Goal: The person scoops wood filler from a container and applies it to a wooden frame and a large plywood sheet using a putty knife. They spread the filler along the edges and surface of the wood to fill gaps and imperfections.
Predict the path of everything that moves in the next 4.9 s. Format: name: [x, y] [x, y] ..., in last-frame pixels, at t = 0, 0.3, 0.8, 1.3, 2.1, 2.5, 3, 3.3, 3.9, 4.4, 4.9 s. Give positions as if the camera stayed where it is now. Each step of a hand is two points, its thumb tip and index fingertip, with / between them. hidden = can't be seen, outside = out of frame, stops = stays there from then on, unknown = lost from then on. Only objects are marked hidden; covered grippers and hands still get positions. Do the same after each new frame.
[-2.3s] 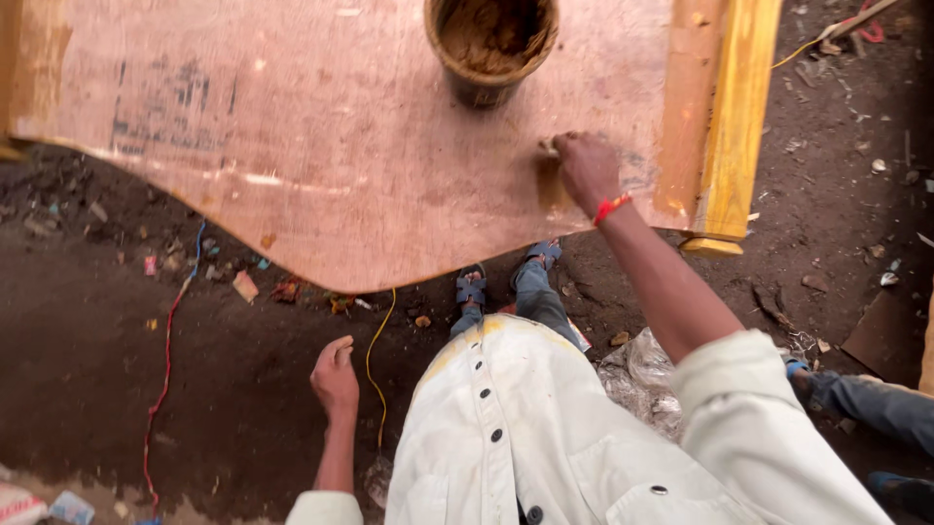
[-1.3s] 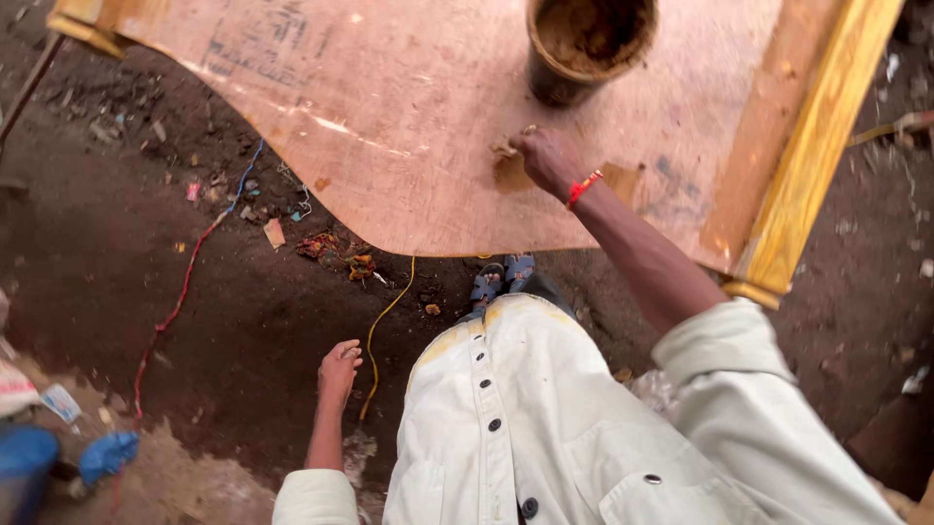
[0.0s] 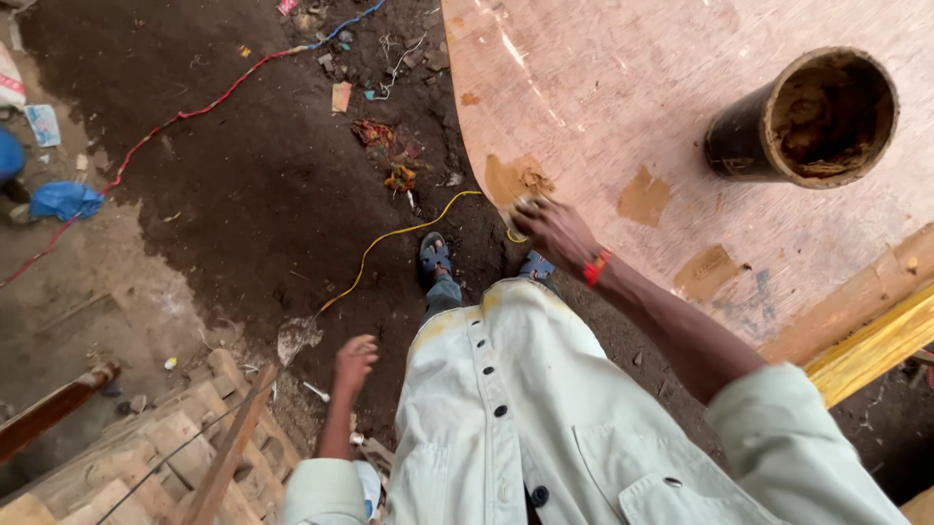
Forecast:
small flat putty knife: [520, 213] [494, 151] [522, 151] [523, 124] [554, 125] [592, 76] outside outside outside outside outside
left hand: [374, 346]/[377, 330] [347, 318]/[350, 308] [326, 323]/[333, 315] [297, 287]/[304, 280] [320, 184]/[329, 179] [324, 171]/[331, 169] [267, 82]/[280, 83] outside outside outside outside
right hand: [529, 222]/[513, 212] [514, 154]/[496, 152] [542, 159]/[523, 149] [535, 134]/[522, 126] [577, 125]/[562, 110] [596, 78]/[594, 76] outside outside outside outside outside

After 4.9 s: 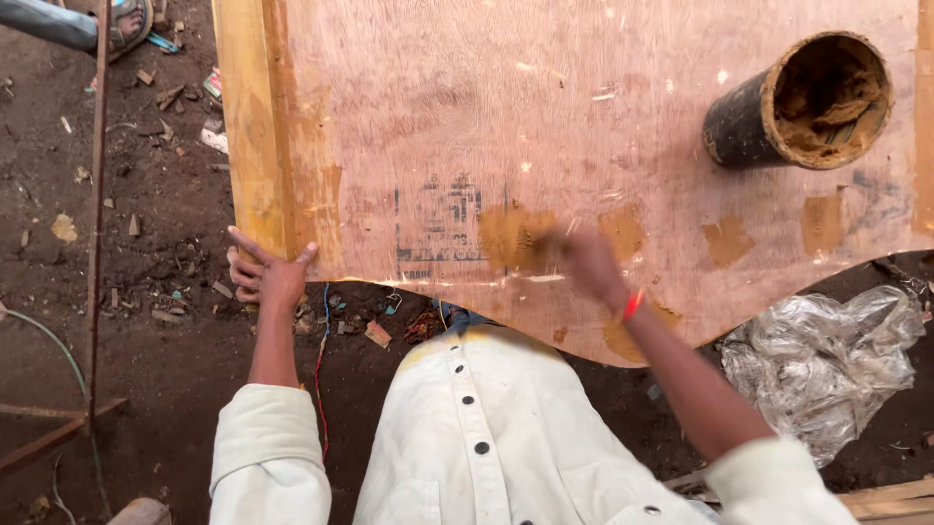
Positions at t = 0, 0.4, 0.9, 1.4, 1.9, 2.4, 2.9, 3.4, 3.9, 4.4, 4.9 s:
small flat putty knife: [552, 238] [498, 26] [516, 100] [487, 155] [481, 174] [350, 1] outside [370, 68] outside outside [336, 97]
left hand: [316, 248]/[224, 233] [317, 247]/[224, 232] [317, 246]/[226, 232] [312, 238]/[221, 224] [246, 36]/[207, 34] [243, 32]/[221, 49] [247, 40]/[230, 59] [243, 37]/[227, 58] stops
right hand: [558, 243]/[534, 236] [518, 38]/[503, 33] [522, 107]/[504, 105] [506, 138]/[490, 136] [500, 162]/[483, 152] [373, 13]/outside outside [379, 45]/[389, 65] outside outside [357, 86]/[347, 83]

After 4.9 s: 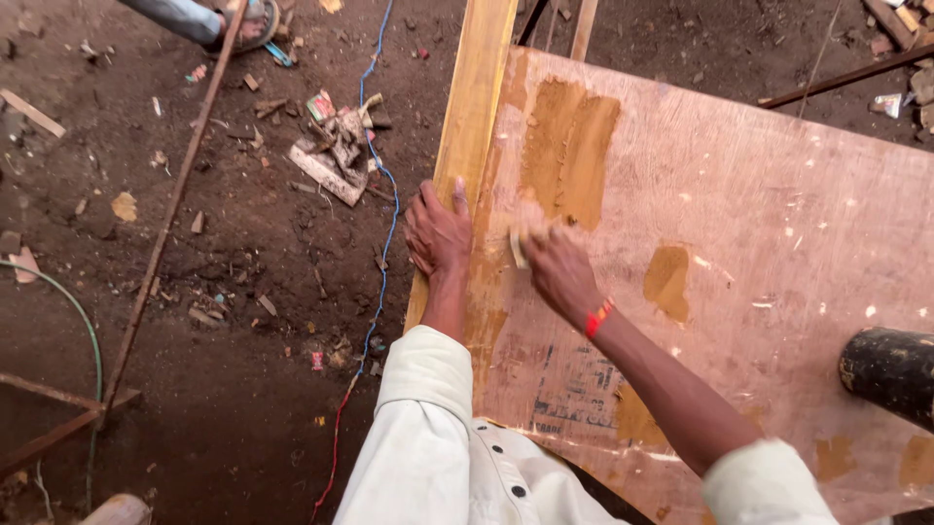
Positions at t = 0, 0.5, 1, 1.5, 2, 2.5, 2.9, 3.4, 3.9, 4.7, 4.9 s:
small flat putty knife: [517, 248] [590, 76] [550, 286] [540, 83] [524, 189] [494, 242] [530, 69] [497, 218] [521, 62] [543, 145] [537, 50]
right hand: [542, 246]/[531, 237] [605, 77]/[585, 76] [576, 278]/[547, 275] [546, 88]/[550, 93] [541, 184]/[534, 186] [518, 234]/[510, 228] [547, 73]/[536, 66] [511, 215]/[514, 222] [529, 75]/[532, 79] [553, 156]/[544, 163] [543, 56]/[544, 62]

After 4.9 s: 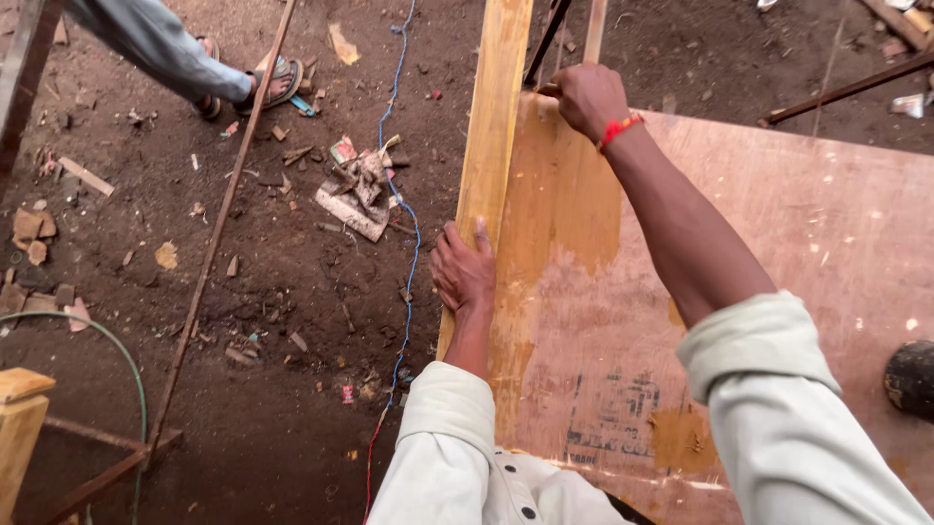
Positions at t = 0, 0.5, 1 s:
small flat putty knife: [547, 90] [534, 343] [559, 117]
right hand: [553, 96]/[554, 100] [552, 332]/[536, 332] [581, 123]/[565, 119]

